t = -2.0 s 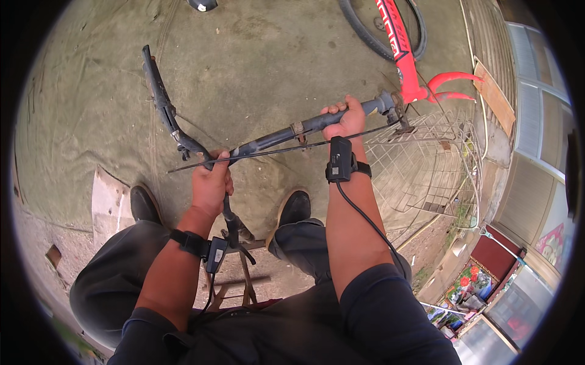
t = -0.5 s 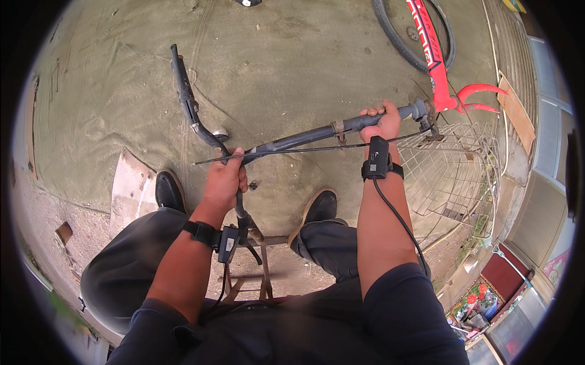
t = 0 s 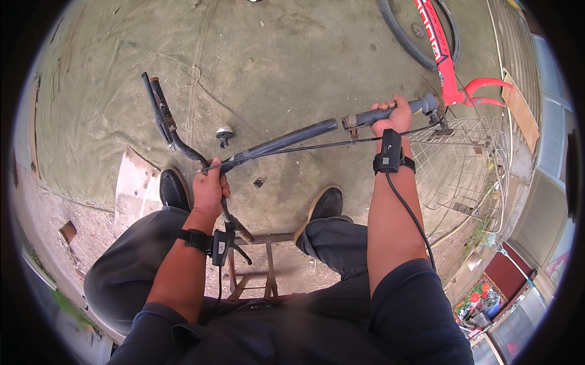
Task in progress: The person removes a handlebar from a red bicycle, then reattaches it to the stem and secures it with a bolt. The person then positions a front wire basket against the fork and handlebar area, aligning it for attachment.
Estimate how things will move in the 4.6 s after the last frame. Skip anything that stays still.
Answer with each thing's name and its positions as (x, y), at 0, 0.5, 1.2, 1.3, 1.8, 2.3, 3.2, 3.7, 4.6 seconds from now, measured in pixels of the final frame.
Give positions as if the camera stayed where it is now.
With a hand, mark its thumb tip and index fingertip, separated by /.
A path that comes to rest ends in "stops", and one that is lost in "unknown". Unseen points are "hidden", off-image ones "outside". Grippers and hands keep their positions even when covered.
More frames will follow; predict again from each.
black handlebar with brake levers: (212, 171) (143, 159) (69, 130) (55, 145) (67, 223) (91, 262) (93, 349) (98, 329) (82, 258)
grey stem tube with clamp: (388, 113) (384, 107) (404, 166) stops
black brake cable: (320, 146) (205, 154) outside stops
white wire basket: (460, 169) (458, 155) (464, 190) stops
left hand: (217, 157)/(221, 164) (140, 143)/(144, 152) (60, 111)/(79, 102) (42, 129)/(63, 110) (36, 214)/(66, 140) unknown
right hand: (394, 93)/(393, 102) (396, 89)/(395, 98) (379, 129)/(378, 137) (387, 120)/(384, 127) (139, 326)/(136, 249) (184, 342)/(204, 335) (210, 343)/(207, 339) (209, 330)/(208, 325) (184, 300)/(172, 280)

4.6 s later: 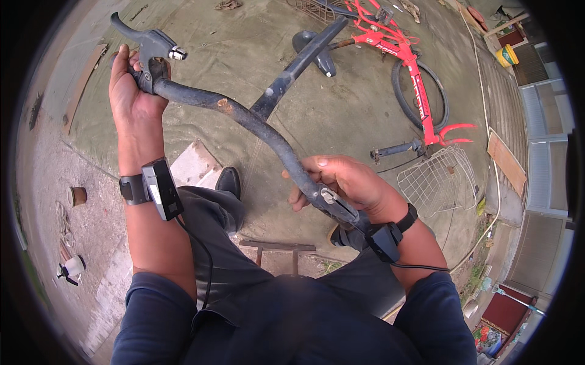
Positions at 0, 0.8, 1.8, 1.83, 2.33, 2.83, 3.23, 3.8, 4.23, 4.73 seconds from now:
black handlebar with brake levers: (254, 123) (231, 116) (244, 111) (244, 110) (249, 105) (251, 103) (255, 99) (259, 92) (283, 77) (303, 80)
left hand: (125, 48)/(128, 64) (112, 71)/(116, 77) (124, 71)/(128, 77) (126, 70)/(130, 76) (135, 67)/(141, 71) (137, 67)/(143, 71) (140, 68)/(145, 72) (144, 69)/(152, 71) (158, 56)/(172, 56) (174, 81)/(169, 49)
right hand: (317, 164)/(289, 176) (330, 171)/(308, 176) (327, 164)/(327, 170) (327, 166)/(329, 168) (332, 162)/(351, 152) (331, 158)/(351, 148) (337, 154)/(356, 145) (347, 145)/(362, 131) (376, 130)/(391, 122) (390, 138)/(400, 124)

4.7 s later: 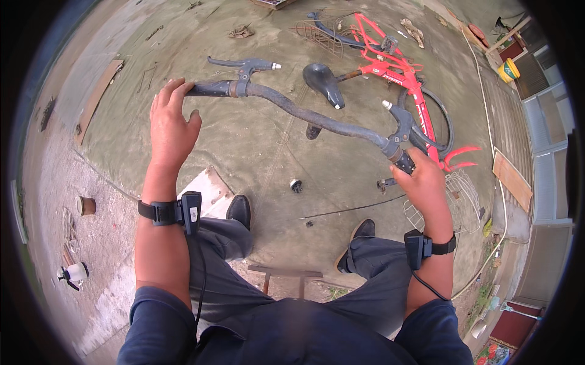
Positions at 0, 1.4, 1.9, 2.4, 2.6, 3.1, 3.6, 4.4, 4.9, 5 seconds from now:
black handlebar with brake levers: (314, 118) (271, 186) (272, 189) (267, 192) (269, 192) (261, 194) (261, 183) stops
left hand: (193, 112)/(189, 81) (199, 172)/(199, 169) (205, 174)/(200, 170) (201, 186)/(196, 182) (199, 191)/(195, 186) (195, 197)/(191, 191) (193, 176)/(190, 170) (196, 170)/(193, 166) stops
right hand: (394, 170)/(403, 156) (343, 203)/(349, 201) (340, 206)/(347, 204) (341, 203)/(346, 201) (339, 203)/(345, 201) (334, 202)/(339, 200) (334, 185)/(338, 184) (337, 199)/(340, 194) stops

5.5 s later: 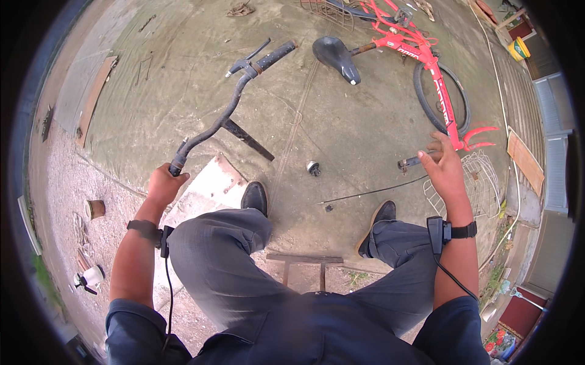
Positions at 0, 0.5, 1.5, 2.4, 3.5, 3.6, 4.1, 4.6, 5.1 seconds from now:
black handlebar with brake levers: (224, 120) (185, 111) (180, 135) (163, 187) stops
black brake cable: (384, 189) (384, 189) (384, 189) (384, 189) (389, 192) (394, 185) (428, 191) (419, 195) (416, 194)
left hand: (187, 176)/(177, 176) (187, 162)/(183, 170) (190, 187)/(187, 191) (186, 233)/(186, 234) (150, 127)/(148, 116) (154, 122)/(152, 109) (344, 214)/(346, 194) (350, 224)/(342, 224) (343, 217)/(339, 213)
right hand: (418, 156)/(431, 133) (407, 163)/(412, 142) (395, 171)/(397, 153) (381, 172)/(383, 160) (357, 206)/(354, 204) (360, 198)/(356, 195) (403, 208)/(403, 204) (392, 208)/(390, 206) (391, 204)/(385, 202)

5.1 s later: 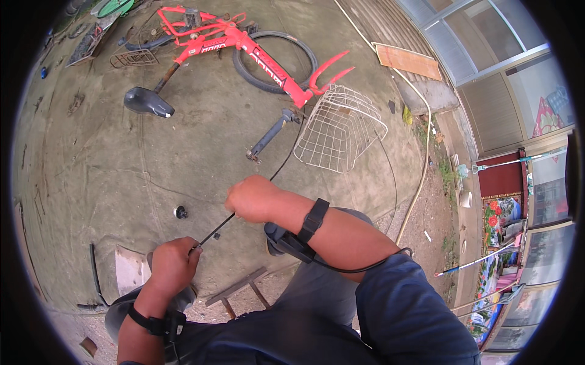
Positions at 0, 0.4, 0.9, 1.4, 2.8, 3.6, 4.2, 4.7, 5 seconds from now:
black brake cable: (272, 177) (271, 173) (270, 174) (249, 195) (249, 195) (249, 195) (249, 195) (245, 201) (237, 199)
white wire basket: (338, 129) (338, 129) (338, 129) (338, 129) (338, 129) (338, 129) (338, 129) (336, 140) (334, 145)
left hand: (198, 252)/(194, 250) (194, 246)/(189, 243) (190, 241)/(187, 241) (176, 243)/(171, 234) (175, 251)/(169, 238) (175, 247)/(169, 232) (174, 242)/(168, 227) (172, 241)/(166, 225) (177, 244)/(170, 229)
right hand: (245, 207)/(240, 208) (241, 204)/(235, 203) (236, 210)/(236, 202) (237, 210)/(235, 202) (264, 136)/(268, 143) (253, 151)/(256, 159) (253, 151)/(255, 160) (252, 153)/(249, 165) (246, 152)/(242, 165)

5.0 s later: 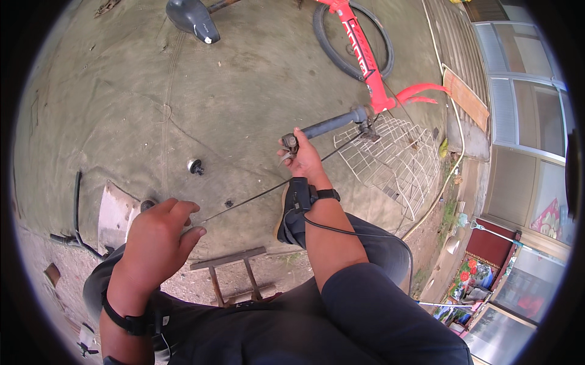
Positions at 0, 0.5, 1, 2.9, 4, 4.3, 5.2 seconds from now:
black brake cable: (279, 185) (277, 188) (289, 180) (287, 175) (290, 174) stops
left hand: (199, 234)/(194, 212) (199, 222)/(194, 207) (275, 148)/(267, 134) (281, 149)/(281, 147) (278, 142)/(278, 135) (278, 141)/(279, 136) (279, 153)/(279, 136)
right hand: (296, 126)/(286, 137) (306, 125)/(279, 135) (309, 128)/(282, 138) (315, 125)/(294, 135) stops

